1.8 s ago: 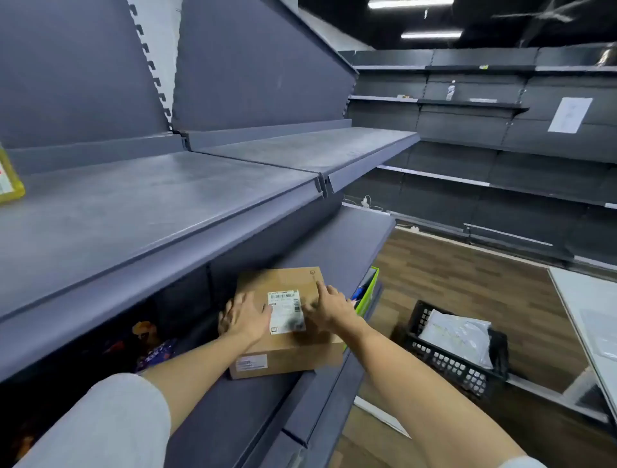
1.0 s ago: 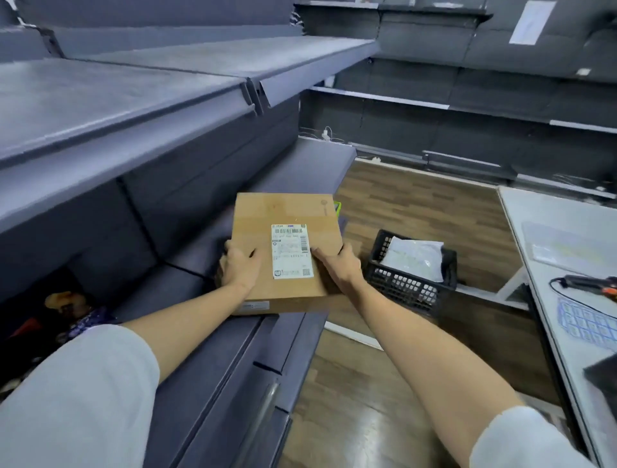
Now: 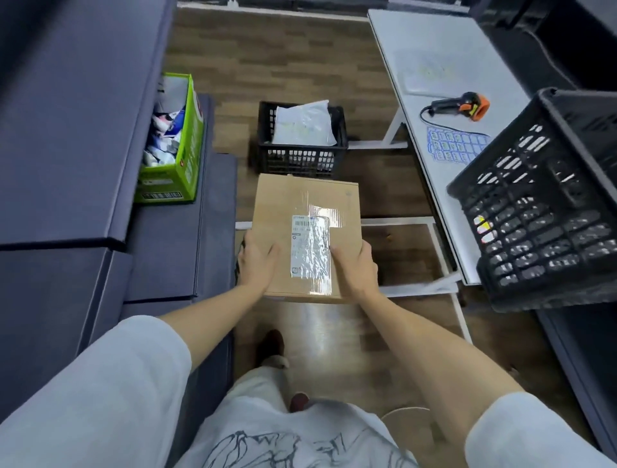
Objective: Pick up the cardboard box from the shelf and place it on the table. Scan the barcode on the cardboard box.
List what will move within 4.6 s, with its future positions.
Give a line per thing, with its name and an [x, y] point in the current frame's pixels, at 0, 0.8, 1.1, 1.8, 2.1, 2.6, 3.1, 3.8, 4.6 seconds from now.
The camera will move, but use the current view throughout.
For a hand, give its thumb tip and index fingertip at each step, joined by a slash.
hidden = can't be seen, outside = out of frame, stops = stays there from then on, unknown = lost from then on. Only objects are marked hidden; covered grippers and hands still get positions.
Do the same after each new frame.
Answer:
brown cardboard box with shipping label: [307, 237] [317, 160] [329, 129] [318, 62] [316, 43] [340, 12] outside [460, 12] [449, 54]
left hand: [275, 242]/[255, 229] [292, 158]/[276, 154] [307, 127]/[291, 122] [297, 54]/[286, 54] [296, 34]/[285, 30] outside outside outside [443, 36]/[448, 33]
right hand: [332, 243]/[356, 238] [343, 158]/[360, 164] [354, 126]/[371, 132] [337, 60]/[354, 73] [334, 40]/[351, 56] [355, 15]/[371, 29] outside [466, 12]/[476, 37] [455, 53]/[460, 78]

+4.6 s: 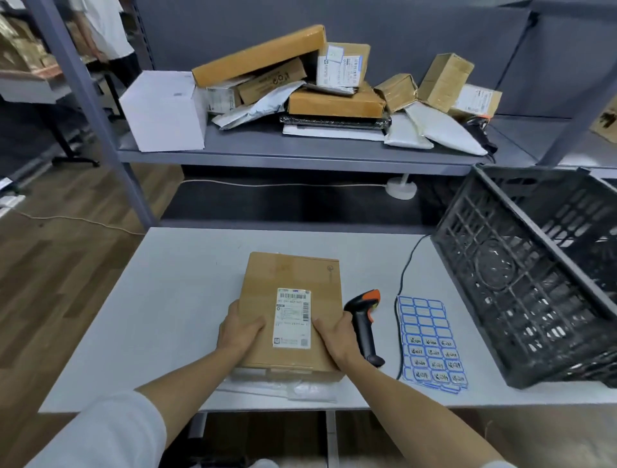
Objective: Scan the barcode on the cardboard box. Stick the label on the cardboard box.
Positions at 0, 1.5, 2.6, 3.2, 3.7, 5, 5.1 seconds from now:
black and orange barcode scanner: [363, 321] [378, 289] [329, 300] [371, 285] [361, 298] [364, 293] [364, 293]
sheet of blue-bordered labels with handwriting: [430, 342] [430, 342] [430, 342] [430, 342] [430, 342] [472, 277] [433, 257]
left hand: [263, 316]/[245, 301] [265, 325]/[247, 310] [271, 325]/[251, 313] [268, 323]/[245, 310] [269, 323]/[246, 310] [277, 303]/[257, 284] [285, 297]/[267, 281]
right hand: [313, 314]/[335, 313] [363, 284]/[369, 289] [316, 301]/[320, 309] [356, 299]/[361, 292] [346, 320]/[363, 302] [489, 291]/[490, 287] [454, 273]/[452, 271]

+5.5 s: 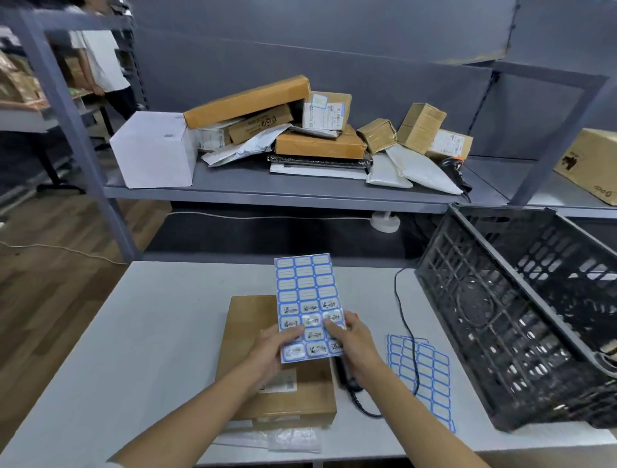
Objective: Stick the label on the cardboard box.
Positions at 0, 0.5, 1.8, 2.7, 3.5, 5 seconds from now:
sheet of blue-bordered labels with handwriting: [308, 307] [275, 310] [263, 316] [241, 314] [240, 314] [281, 315]
small blue-bordered sticker label: [335, 345] [306, 333] [308, 319] [297, 356] [293, 372] [296, 373]
left hand: [305, 330]/[308, 324] [289, 338]/[287, 318] [272, 338]/[265, 312] [254, 333]/[242, 305] [252, 333]/[241, 305] [288, 340]/[279, 309]
right hand: [323, 322]/[325, 316] [306, 332]/[306, 316] [313, 319]/[311, 323] [296, 360]/[292, 351] [296, 368]/[300, 365] [336, 310]/[320, 315]

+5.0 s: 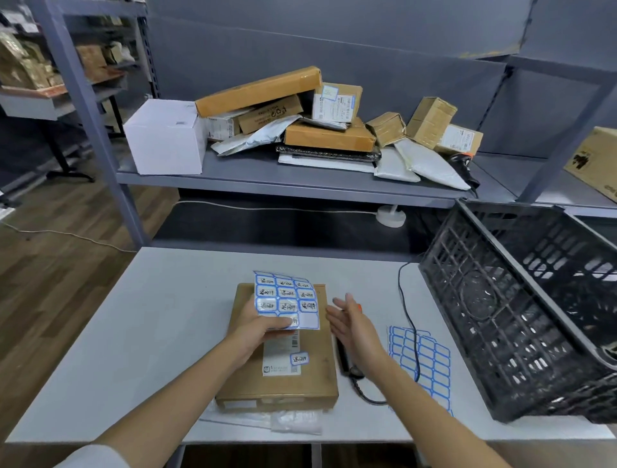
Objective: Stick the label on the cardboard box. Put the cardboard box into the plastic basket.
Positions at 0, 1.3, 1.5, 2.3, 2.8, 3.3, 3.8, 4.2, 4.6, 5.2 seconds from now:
brown cardboard box with shipping label: [280, 348] [280, 348] [280, 348] [278, 345] [272, 306] [325, 264] [467, 225] outside outside [556, 279]
sheet of blue-bordered labels with handwriting: [286, 300] [438, 367] [423, 370] stops
small blue-bordered sticker label: [300, 358] [300, 358] [300, 358] [299, 358] [289, 327] [347, 290] [532, 258] outside outside [594, 279]
left hand: [293, 324]/[284, 295] [276, 332]/[260, 302] [271, 335]/[253, 306] [242, 340]/[230, 334] [230, 302]/[231, 288] [280, 257]/[280, 241] [413, 214]/[410, 206] [529, 214]/[511, 209] [505, 230]/[493, 219] [476, 235]/[465, 223]
right hand: [341, 297]/[325, 302] [457, 376]/[457, 371] [443, 383]/[443, 383] [315, 333]/[324, 323] [310, 302]/[316, 298] [369, 262]/[379, 260] [531, 219]/[518, 214] outside outside [595, 259]/[584, 263]

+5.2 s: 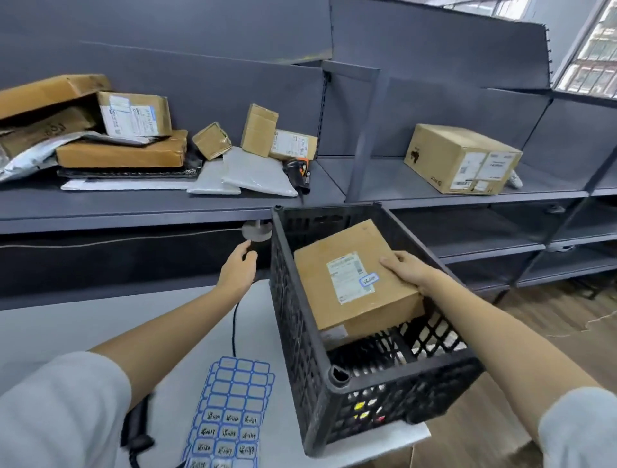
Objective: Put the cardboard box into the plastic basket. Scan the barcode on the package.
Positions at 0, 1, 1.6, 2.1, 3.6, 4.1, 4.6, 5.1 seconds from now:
brown cardboard box with shipping label: [355, 282] [330, 302] [337, 286] stops
black and orange barcode scanner: [136, 423] [136, 423] [136, 423] [136, 423] [129, 393] [113, 359] [80, 366] [29, 397]
small blue-bordered sticker label: [369, 280] [351, 305] [347, 308] [347, 308] hidden hidden hidden hidden
white bubble mailer package: [38, 449] [38, 449] [38, 449] [38, 449] [38, 449] [26, 454] [54, 429] [51, 432]
left hand: [251, 251]/[249, 237] [232, 276]/[223, 264] [171, 300]/[165, 284] [56, 376]/[57, 351] outside outside/[9, 418] [29, 433]/[25, 398] outside
right hand: [382, 256]/[380, 261] [358, 282]/[363, 276] [255, 217]/[261, 210] [160, 319]/[168, 304] [115, 409]/[157, 366] [98, 357]/[114, 361] [80, 358]/[82, 369] [28, 387]/[34, 403]

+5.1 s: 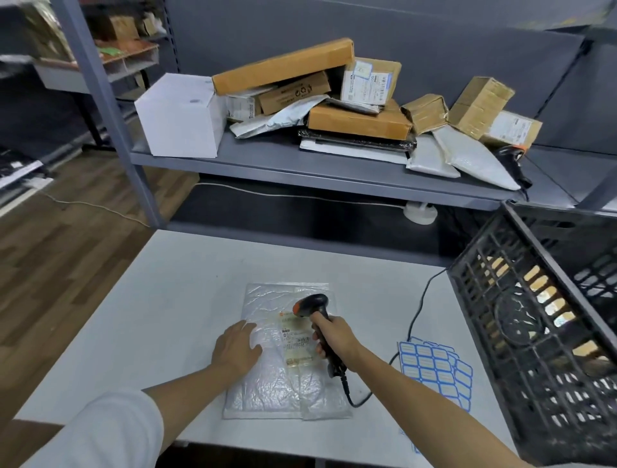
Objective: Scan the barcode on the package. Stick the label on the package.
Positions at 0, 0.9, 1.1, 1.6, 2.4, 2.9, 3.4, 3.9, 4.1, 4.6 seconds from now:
black and orange barcode scanner: [321, 328] [357, 305] [366, 290] [363, 290] [363, 302] stops
sheet of blue-bordered labels with handwriting: [432, 378] [432, 378] [432, 378] [432, 378] [432, 378] [440, 399] [433, 319] [344, 296] [323, 300] [307, 290]
left hand: [260, 340]/[253, 318] [266, 338]/[258, 315] [265, 337]/[257, 315] [255, 332]/[247, 312] [279, 343]/[274, 321] [286, 354]/[281, 331] [296, 344]/[290, 323] [333, 335]/[336, 324] [316, 315]/[319, 304] [302, 297]/[302, 287]
right hand: [311, 318]/[314, 331] [340, 311]/[343, 306] [351, 300]/[363, 290] [346, 315]/[362, 300] [468, 398]/[495, 414] [451, 407]/[478, 409] [452, 326]/[458, 322] [364, 295]/[364, 291] [357, 291]/[368, 276] [324, 299]/[328, 288]

